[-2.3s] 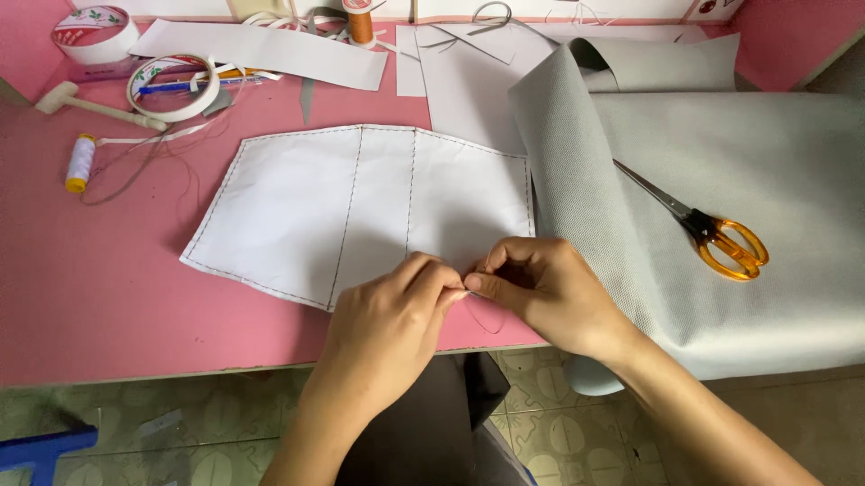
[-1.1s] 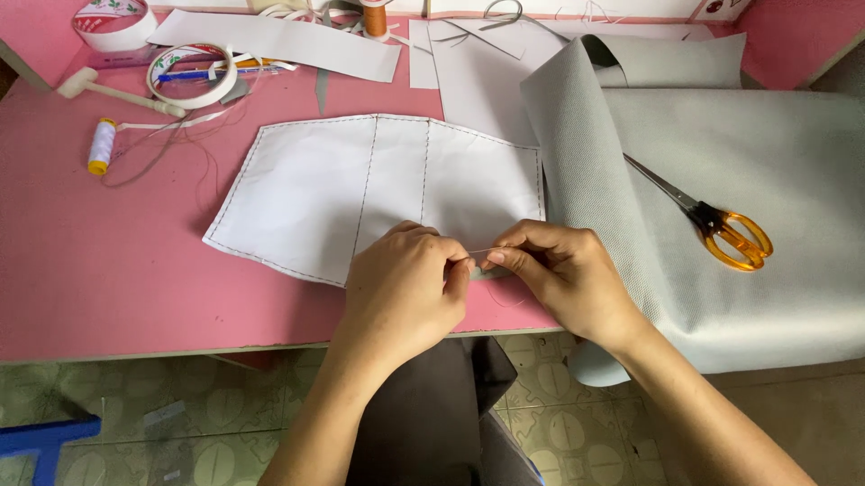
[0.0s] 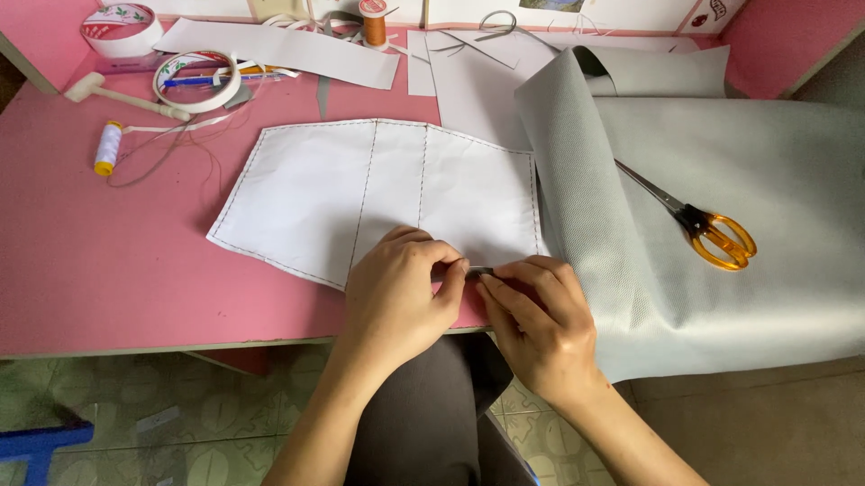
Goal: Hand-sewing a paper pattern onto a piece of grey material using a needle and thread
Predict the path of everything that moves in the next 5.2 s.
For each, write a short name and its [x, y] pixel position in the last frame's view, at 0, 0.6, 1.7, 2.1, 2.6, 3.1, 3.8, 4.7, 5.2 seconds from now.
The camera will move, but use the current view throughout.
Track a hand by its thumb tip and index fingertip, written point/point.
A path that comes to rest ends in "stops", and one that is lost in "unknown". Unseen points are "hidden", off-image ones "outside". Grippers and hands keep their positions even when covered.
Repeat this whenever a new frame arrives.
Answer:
sewing needle with thread: [477, 275] [479, 277] [481, 280] [505, 250] [534, 214] [562, 179] [541, 205] [470, 278] [471, 277]
left hand: [458, 265]/[458, 272] [459, 264]/[462, 273] [459, 269]/[457, 282] [461, 274]/[459, 280] [459, 285]/[456, 291] [454, 289]/[459, 292] [461, 304]/[461, 313] [425, 305]/[448, 297] [429, 286]/[438, 300]
right hand: [480, 283]/[486, 284] [483, 285]/[487, 291] [487, 291]/[497, 292] [530, 280]/[516, 288] [477, 270]/[477, 275] [560, 187]/[552, 193] [553, 202]/[546, 199] [480, 272]/[470, 274] [475, 271]/[463, 269]

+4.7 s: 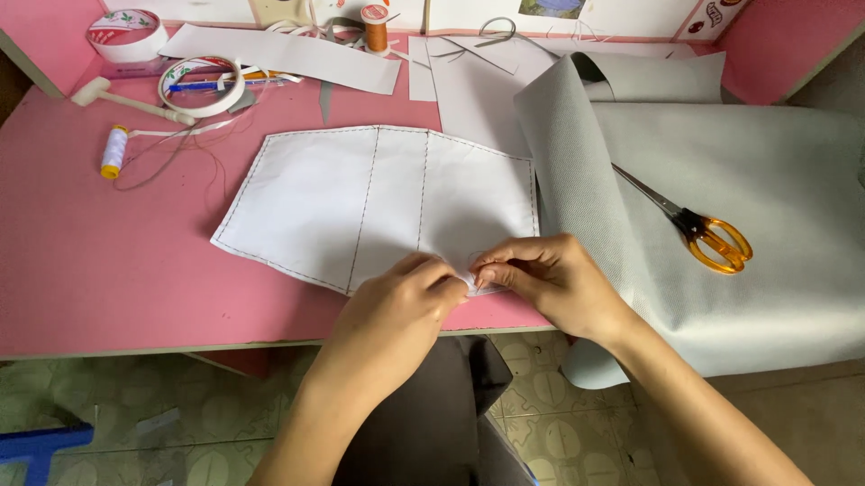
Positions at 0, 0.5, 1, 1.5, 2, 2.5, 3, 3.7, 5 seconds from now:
sewing needle with thread: [473, 281] [474, 280] [475, 281] [476, 278] [476, 281] [481, 271] [479, 274] [556, 252] [472, 275]
left hand: [429, 308]/[452, 300] [433, 289]/[442, 302] [431, 287]/[446, 296] [433, 289]/[454, 290] [431, 287]/[450, 291] [431, 289]/[454, 283] [454, 280]/[464, 276] [444, 265]/[450, 266] [451, 294]/[457, 294]
right hand: [483, 275]/[474, 277] [478, 274]/[467, 272] [480, 276]/[470, 278] [480, 271]/[472, 277] [480, 273]/[471, 279] [485, 262]/[477, 260] [499, 265]/[493, 251] [566, 258]/[566, 261] [482, 268]/[469, 270]

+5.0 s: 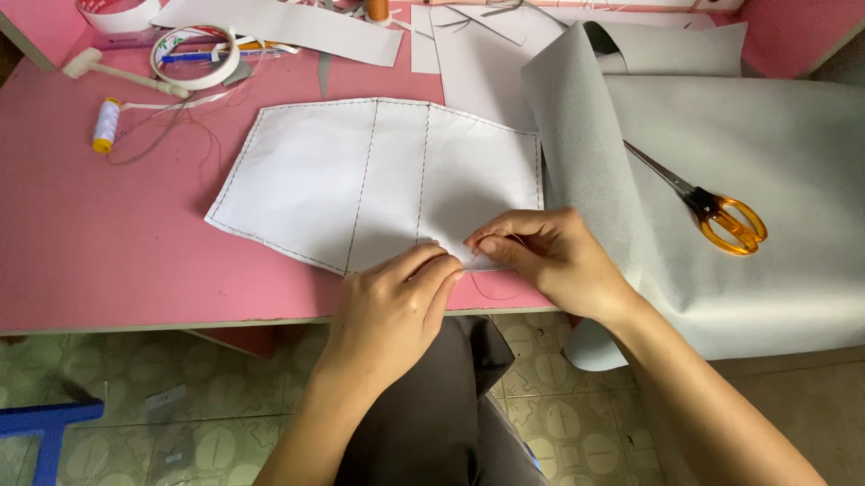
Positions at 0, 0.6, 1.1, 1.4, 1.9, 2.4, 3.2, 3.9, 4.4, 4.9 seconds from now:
left hand: [450, 272]/[456, 272] [442, 269]/[455, 275] [442, 268]/[454, 276] [442, 270]/[453, 278] [446, 260]/[456, 257] [452, 254]/[450, 269] [444, 248]/[448, 267] [444, 252]/[446, 273] [446, 245]/[445, 265] [450, 246]/[449, 255]
right hand: [482, 245]/[469, 247] [475, 246]/[468, 243] [476, 245]/[468, 242] [474, 246]/[466, 244] [468, 253]/[459, 248] [478, 240]/[471, 236] [480, 240]/[470, 240] [481, 237]/[471, 238] [480, 274]/[463, 265] [483, 274]/[468, 272]

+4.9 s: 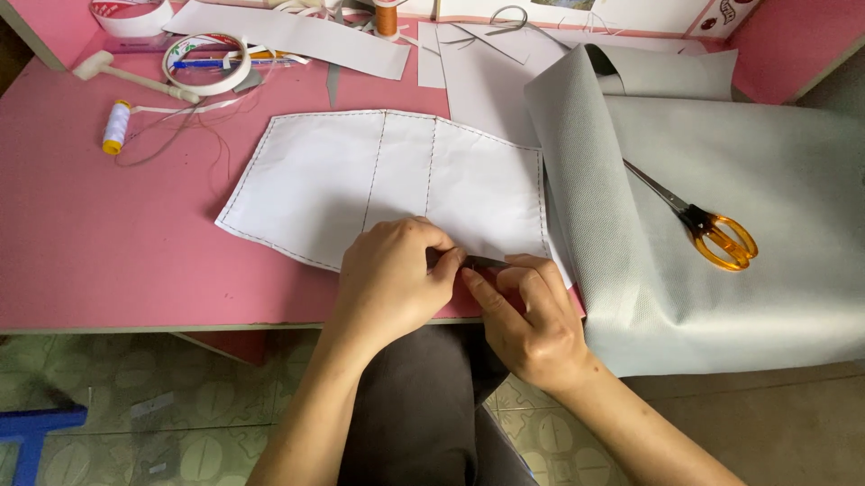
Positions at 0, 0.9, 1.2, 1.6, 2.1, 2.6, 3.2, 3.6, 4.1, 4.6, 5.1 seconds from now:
sewing needle with thread: [464, 270] [478, 265] [475, 268] [472, 259] hidden hidden [596, 172] [575, 185] [522, 185] [530, 197] [542, 201]
left hand: [456, 255]/[453, 264] [456, 250]/[458, 256] [456, 254]/[455, 266] [454, 260]/[462, 262] [454, 261]/[461, 264] [457, 277]/[462, 281] [458, 280]/[459, 283] [479, 287]/[483, 262] [511, 276]/[523, 246] [539, 227]/[533, 223] [535, 220]/[536, 215]
right hand: [488, 283]/[473, 281] [482, 275]/[482, 267] [485, 278]/[481, 273] [482, 276]/[479, 276] [481, 261]/[477, 274] [480, 270]/[477, 268] [598, 172]/[589, 176] [577, 194]/[575, 198] [527, 188]/[530, 198] [541, 192]/[533, 199] [546, 191]/[536, 195]

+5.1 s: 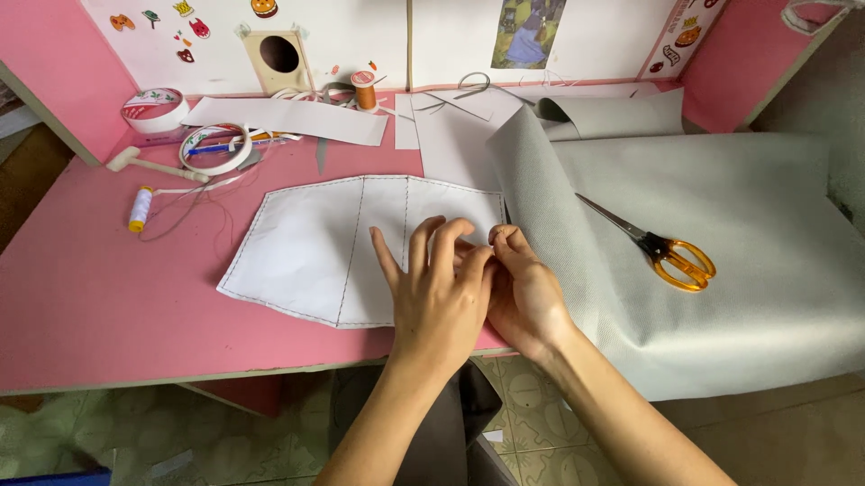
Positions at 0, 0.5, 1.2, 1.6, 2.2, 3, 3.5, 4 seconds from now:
sewing needle with thread: [492, 244] [493, 249] [489, 247] [491, 232] [477, 259] [451, 288] [450, 299] [452, 301]
left hand: [484, 262]/[483, 258] [488, 270]/[481, 266] [474, 272]/[471, 270] [451, 307]/[447, 303] [436, 318]/[441, 322] [438, 314]/[434, 317] [434, 312]/[435, 313] [409, 328]/[431, 318]
right hand: [495, 235]/[486, 240] [496, 235]/[485, 240] [501, 238]/[491, 245] [497, 227]/[493, 233] [481, 261]/[469, 260] [455, 290]/[443, 282] [454, 286]/[456, 306] [453, 290]/[455, 308]

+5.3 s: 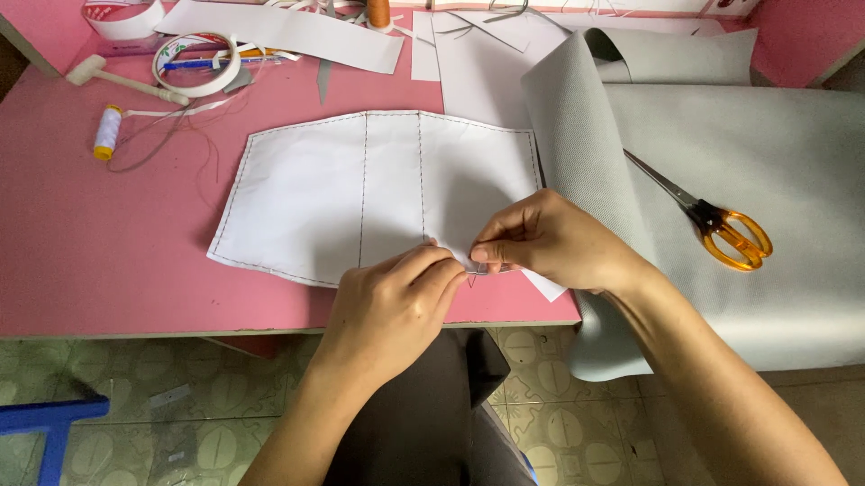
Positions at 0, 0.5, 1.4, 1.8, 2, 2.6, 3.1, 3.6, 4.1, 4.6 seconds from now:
sewing needle with thread: [474, 265] [471, 249] [524, 277] [534, 253] [491, 233] [468, 252] [469, 271] [467, 271] [469, 262] [467, 264]
left hand: [452, 269]/[455, 275] [446, 259]/[449, 269] [441, 267]/[443, 273] [436, 297]/[444, 301] [437, 293]/[451, 294] [437, 285]/[445, 290] [435, 280]/[449, 284] [439, 276]/[446, 280] [449, 271]/[451, 276] [448, 271]/[451, 269]
right hand: [473, 255]/[471, 259] [477, 271]/[473, 265] [531, 281]/[533, 259] [544, 258]/[546, 227] [498, 229]/[492, 211] [482, 239]/[465, 242] [472, 257]/[466, 263] [468, 262]/[461, 271] [471, 247]/[464, 257] [468, 243]/[465, 252]

